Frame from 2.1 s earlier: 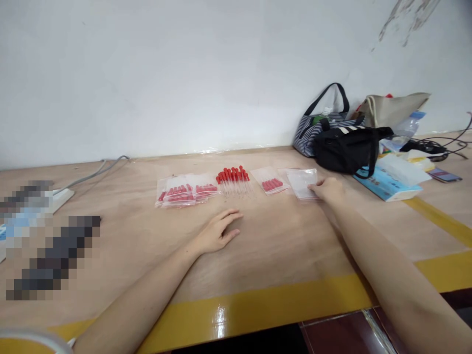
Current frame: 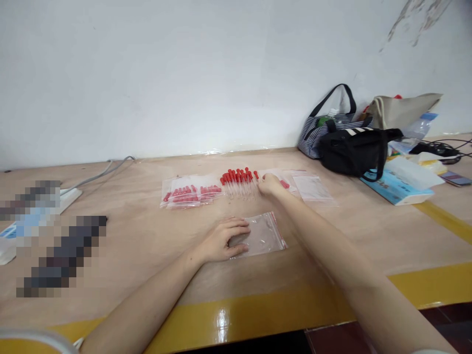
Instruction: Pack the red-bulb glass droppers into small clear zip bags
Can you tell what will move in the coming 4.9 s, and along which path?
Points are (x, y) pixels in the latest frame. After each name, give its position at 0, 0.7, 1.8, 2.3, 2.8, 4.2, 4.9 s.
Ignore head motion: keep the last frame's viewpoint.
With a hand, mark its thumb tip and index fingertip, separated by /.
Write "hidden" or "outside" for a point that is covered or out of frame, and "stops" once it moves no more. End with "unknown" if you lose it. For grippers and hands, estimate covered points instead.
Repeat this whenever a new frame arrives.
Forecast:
small clear zip bag: (257, 235) (260, 234) (266, 228) stops
red-bulb glass dropper: (257, 181) (287, 205) (263, 228) (263, 228) (263, 228) (263, 228) hidden
red-bulb glass dropper: hidden hidden hidden hidden hidden (289, 206) (264, 222)
left hand: (248, 250)/(253, 231) (248, 246)/(255, 227) (245, 238)/(251, 226) (243, 234)/(252, 229) (243, 234)/(252, 230) (244, 235)/(251, 225) (244, 235)/(249, 220)
right hand: (257, 183)/(259, 181) (281, 206)/(292, 192) (279, 223)/(271, 223) (260, 186)/(258, 185) unknown

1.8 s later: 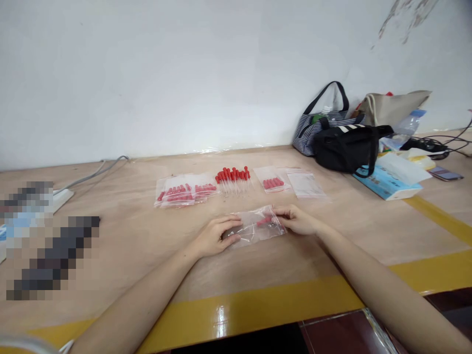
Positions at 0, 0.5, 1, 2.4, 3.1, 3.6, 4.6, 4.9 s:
red-bulb glass dropper: hidden hidden hidden (283, 204) (258, 219) (258, 222) hidden hidden
right hand: (273, 220)/(265, 220) (255, 184)/(253, 184) unknown

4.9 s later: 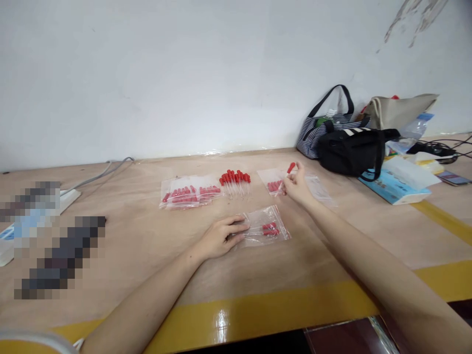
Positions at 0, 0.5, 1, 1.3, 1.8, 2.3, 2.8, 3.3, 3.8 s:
red-bulb glass dropper: (286, 177) (292, 200) (266, 218) (259, 223) hidden hidden hidden hidden hidden
red-bulb glass dropper: hidden hidden hidden hidden hidden (256, 179) (292, 198) (289, 200) (268, 215)
right hand: (282, 180)/(290, 164) (290, 200)/(301, 193) (278, 218)/(276, 215) (278, 218)/(275, 219) (252, 185)/(254, 185) (251, 177)/(254, 176) (293, 198)/(299, 185) (288, 199)/(297, 190) (272, 214)/(271, 213)

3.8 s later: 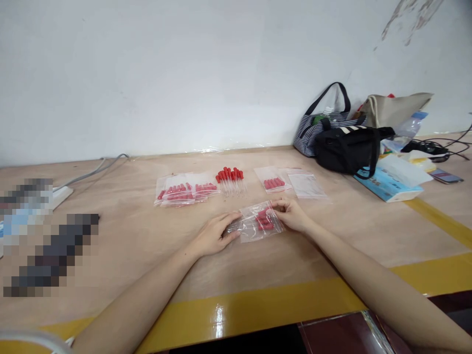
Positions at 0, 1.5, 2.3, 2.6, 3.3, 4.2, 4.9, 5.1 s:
small clear zip bag: (257, 221) (257, 220) (258, 221) (258, 220) (258, 221) (264, 177) (261, 179) (261, 179)
small clear zip bag: hidden hidden hidden hidden (306, 184) (306, 184) (283, 185) (277, 185)
red-bulb glass dropper: (264, 212) (253, 214) (253, 214) hidden hidden hidden hidden hidden
red-bulb glass dropper: hidden hidden (284, 200) (271, 206) (253, 213) hidden hidden hidden

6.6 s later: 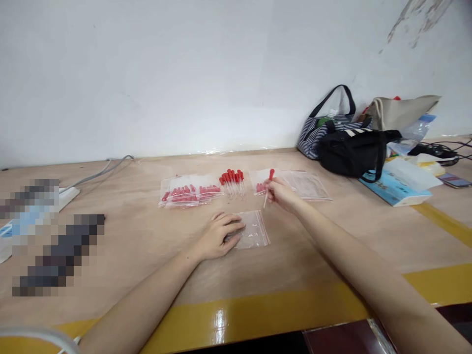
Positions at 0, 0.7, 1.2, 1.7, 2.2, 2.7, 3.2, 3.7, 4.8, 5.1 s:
red-bulb glass dropper: (268, 186) (279, 205) (266, 221) (262, 224) (257, 227) (255, 227) (255, 227) (255, 227) (255, 227) hidden
red-bulb glass dropper: hidden hidden hidden hidden hidden (250, 182) (264, 190) (282, 201) (254, 222) hidden
right hand: (265, 184)/(264, 183) (276, 203)/(284, 198) (267, 227)/(269, 221) (270, 224)/(263, 218) (271, 223)/(268, 222) (251, 184)/(252, 182) unknown

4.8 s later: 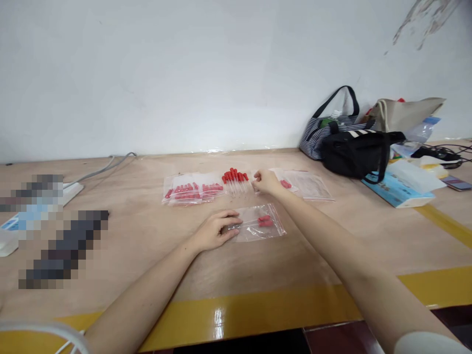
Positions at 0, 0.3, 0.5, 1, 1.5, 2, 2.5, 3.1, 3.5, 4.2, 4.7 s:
red-bulb glass dropper: hidden (251, 179) (274, 172) (288, 198) (263, 215) (253, 215) (253, 215) (253, 215) (253, 215) hidden hidden
red-bulb glass dropper: hidden hidden hidden hidden hidden hidden (242, 183) (293, 193) (287, 196) (261, 214) hidden
right hand: (255, 183)/(254, 179) (249, 175)/(253, 167) (271, 170)/(278, 159) (286, 195)/(297, 187) (269, 213)/(270, 211) (270, 203)/(274, 206) (237, 185)/(238, 185) (289, 192)/(300, 177) (281, 198)/(295, 187) (270, 213)/(271, 211) (264, 190)/(263, 190)

